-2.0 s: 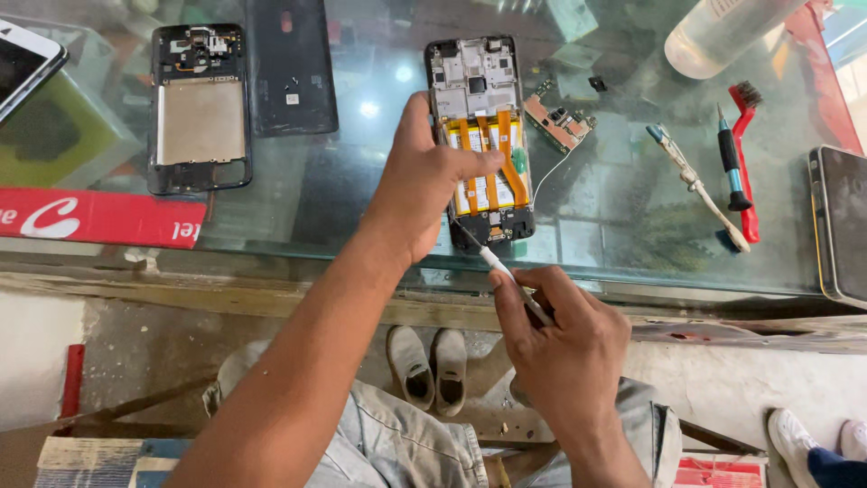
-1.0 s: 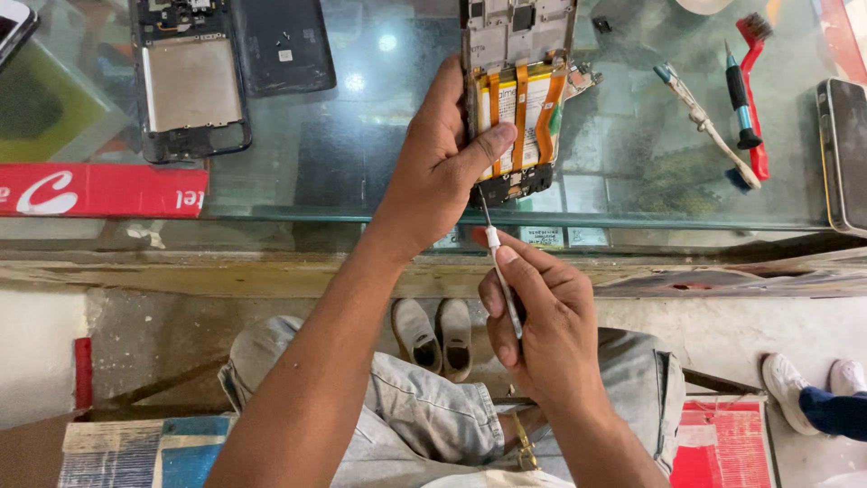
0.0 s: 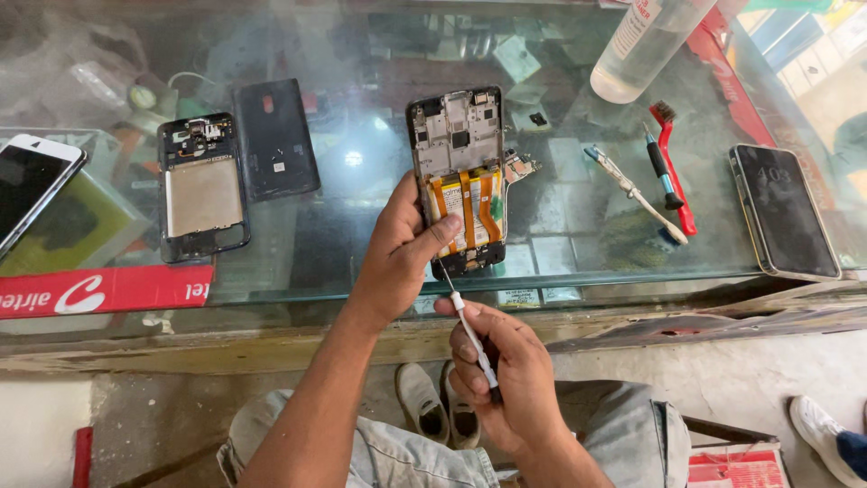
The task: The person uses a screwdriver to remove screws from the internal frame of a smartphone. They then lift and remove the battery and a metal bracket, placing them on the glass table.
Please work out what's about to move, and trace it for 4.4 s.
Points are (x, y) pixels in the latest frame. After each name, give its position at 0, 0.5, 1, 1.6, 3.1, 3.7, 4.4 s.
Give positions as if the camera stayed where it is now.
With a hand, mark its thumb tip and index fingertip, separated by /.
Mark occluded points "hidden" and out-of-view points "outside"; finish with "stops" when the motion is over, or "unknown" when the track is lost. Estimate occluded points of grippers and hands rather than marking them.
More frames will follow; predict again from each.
opened smartphone chassis with orange flex cables: (461, 182) (460, 174) (444, 169) (446, 168) stops
white precision screwdriver: (467, 328) (464, 310) (449, 295) (455, 310) (456, 315) (459, 312) (435, 271)
yellow-edged phone battery: (466, 209) (466, 203) (453, 199) (455, 197) (454, 195) (453, 192) (450, 188)
left hand: (456, 216)/(459, 175) (452, 214)/(453, 183) (447, 208)/(442, 171) (448, 207)/(440, 165) (448, 208)/(438, 167) (447, 207)/(440, 172) (442, 205)/(433, 164)
right hand: (477, 308)/(442, 307) (476, 294)/(441, 294) (453, 296)/(435, 289) (460, 295)/(436, 290) (461, 291)/(433, 293) (459, 284)/(433, 294) (435, 303)/(447, 276)

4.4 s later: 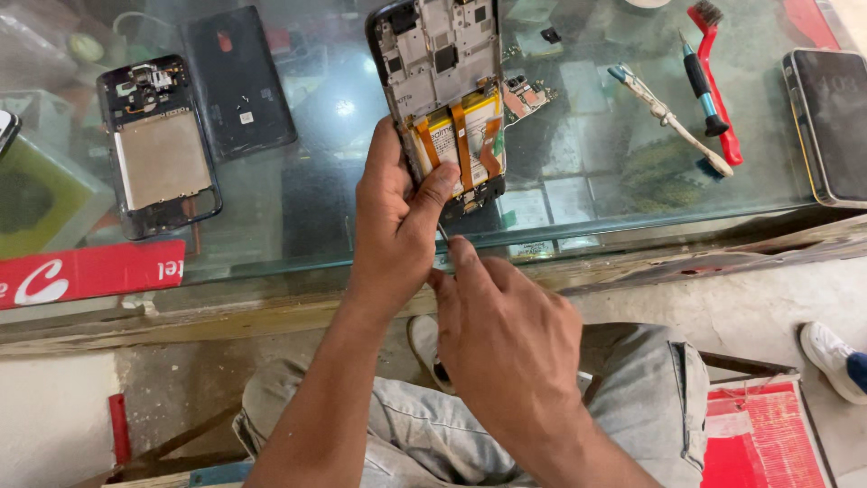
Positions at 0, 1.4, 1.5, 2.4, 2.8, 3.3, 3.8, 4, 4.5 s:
opened smartphone chassis with orange flex cables: (447, 108) (446, 107) (446, 107) (442, 103) (441, 103) (445, 104) (436, 109) (435, 111) (434, 147)
white precision screwdriver: (447, 244) (458, 253) (473, 270) (470, 270) (468, 288) (479, 269) (499, 313) (535, 328) (575, 334)
yellow-edged phone battery: (459, 141) (458, 145) (458, 145) (455, 139) (454, 140) (458, 139) (455, 143) (452, 144) (441, 160)
left hand: (451, 163)/(436, 110) (453, 168)/(438, 118) (453, 169)/(438, 117) (451, 165)/(433, 113) (450, 161)/(433, 111) (453, 163)/(439, 114) (450, 157)/(436, 112) (448, 157)/(431, 109) (444, 132)/(431, 105)
right hand: (449, 284)/(460, 248) (462, 270)/(469, 256) (455, 264)/(471, 248) (458, 269)/(464, 243) (470, 275)/(459, 253) (468, 270)/(502, 257) (491, 316)/(507, 304) (530, 333)/(544, 328) (569, 343)/(576, 332)

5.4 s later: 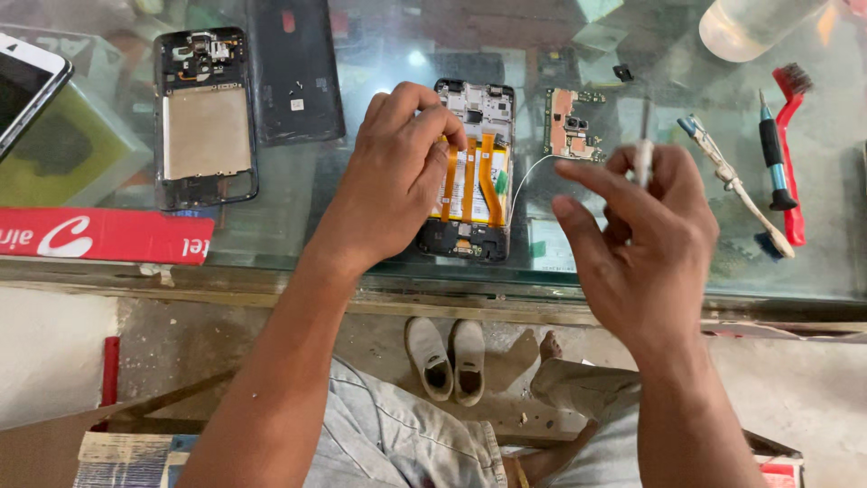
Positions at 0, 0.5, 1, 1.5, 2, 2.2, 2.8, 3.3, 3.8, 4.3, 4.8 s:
white precision screwdriver: (643, 163) (554, 130) (541, 152) (534, 208) (541, 209) (538, 207) (544, 197) (547, 187) (547, 178) (553, 176) (576, 170)
yellow-edged phone battery: (469, 183) (469, 183) (469, 183) (469, 183) (469, 183) (469, 183) (480, 182) (479, 171) (476, 148) (457, 33) (297, 42)
left hand: (440, 147)/(452, 145) (442, 161)/(469, 142) (466, 191)/(470, 122) (473, 142)/(489, 109) (497, 135)/(511, 138) (507, 134)/(504, 134) (500, 136)/(519, 118) (481, 152)/(515, 104) (473, 130)/(501, 79) outside outside
right hand: (565, 213)/(574, 179) (507, 182)/(504, 146) (478, 262)/(502, 174) (497, 231)/(494, 208) (519, 236)/(514, 223) (516, 237)/(512, 223) (517, 233)/(514, 218) (520, 232)/(516, 212) (513, 227)/(515, 208) (518, 226)/(522, 206) (550, 234)/(536, 181)

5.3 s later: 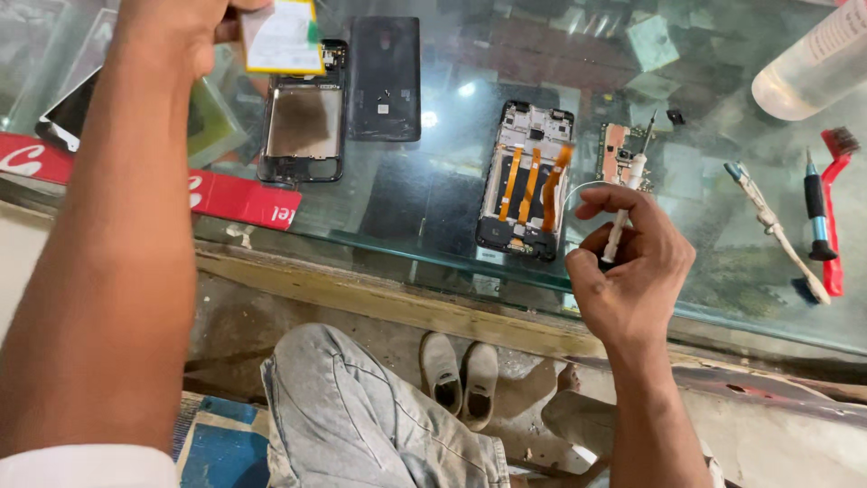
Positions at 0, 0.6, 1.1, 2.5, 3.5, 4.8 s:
opened smartphone chassis with orange flex cables: (526, 180) (526, 180) (521, 181) (515, 174) stops
white precision screwdriver: (630, 192) (636, 197) (668, 202) (599, 264) (566, 331) (588, 323)
yellow-edged phone battery: (282, 34) (288, 128) (277, 127) stops
left hand: (257, 12)/(252, 4) (270, 70)/(259, 60) (505, 196)/(496, 169) (482, 250)/(475, 215) (511, 261)/(510, 211) (510, 255)/(515, 223)
right hand: (595, 250)/(590, 199) (600, 245)/(596, 199) (662, 215)/(640, 195) (554, 262)/(565, 256) (560, 317)/(578, 318) (584, 311)/(598, 321)

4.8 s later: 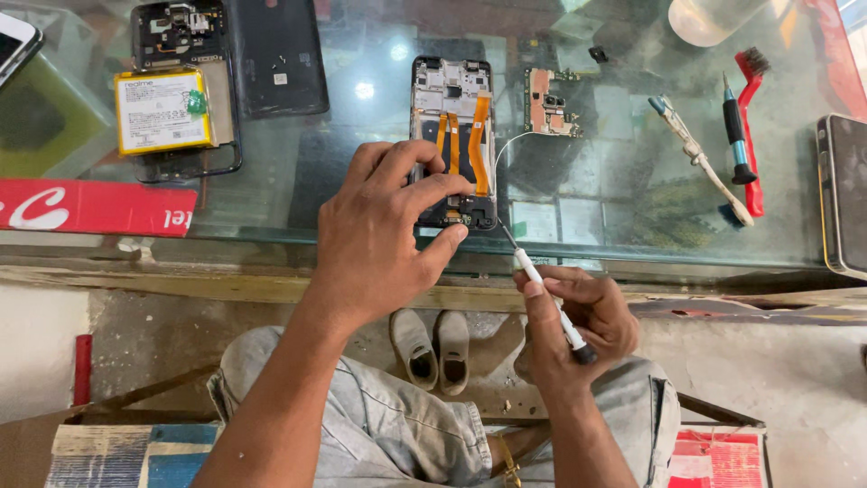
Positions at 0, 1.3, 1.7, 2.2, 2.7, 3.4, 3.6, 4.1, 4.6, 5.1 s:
opened smartphone chassis with orange flex cables: (452, 142) (461, 138) (462, 139) (461, 144) (471, 151) (467, 162) (477, 170) (486, 168) (489, 167) (494, 161)
white precision screwdriver: (545, 291) (551, 266) (554, 267) (546, 277) (582, 291) (642, 225) (612, 191) (536, 140) (521, 142) (495, 140)
left hand: (458, 233)/(460, 198) (442, 236)/(455, 182) (433, 226)/(441, 193) (426, 217)/(444, 192) (434, 234)/(436, 193) (473, 51)/(468, 49) (482, 89)/(477, 79) (466, 152)/(494, 84) (470, 149)/(498, 83) (471, 150)/(505, 85)
right hand: (539, 280)/(554, 288) (553, 262)/(554, 263) (554, 261)/(554, 262) (540, 267)/(542, 269) (577, 295)/(589, 283) (614, 226)/(688, 199) (591, 194)/(704, 135) (511, 171)/(591, 89) (500, 177)/(576, 97) (457, 172)/(531, 90)

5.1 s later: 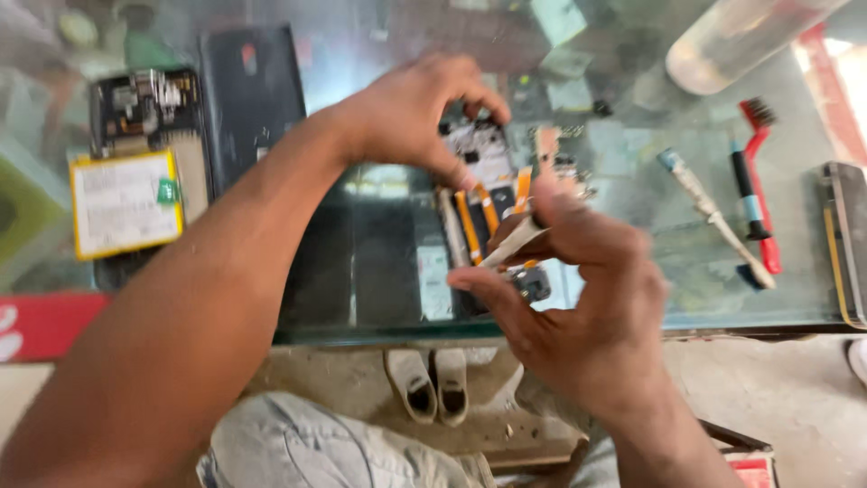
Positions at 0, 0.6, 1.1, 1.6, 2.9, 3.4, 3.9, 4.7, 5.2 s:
opened smartphone chassis with orange flex cables: (490, 210) (473, 198) (482, 213) (480, 213) (472, 213) (468, 211) (471, 198) (468, 213) (455, 165)
white precision screwdriver: (515, 241) (499, 235) (511, 223) (508, 239) (453, 263) (452, 256) (449, 256) (444, 256) hidden
left hand: (465, 196)/(500, 124) (461, 185)/(501, 121) (459, 192)/(493, 124) (457, 190)/(485, 119) (452, 189)/(491, 116) (456, 187)/(491, 116) (459, 180)/(492, 114) (478, 179)/(499, 128) (480, 171)/(498, 137)
right hand: (466, 265)/(564, 197) (486, 253)/(520, 177) (487, 257)/(546, 167) (504, 258)/(537, 255) (458, 255)/(541, 273) (527, 224)/(529, 222) (490, 258)/(503, 265) (512, 225)/(529, 230) (502, 238)/(489, 234)

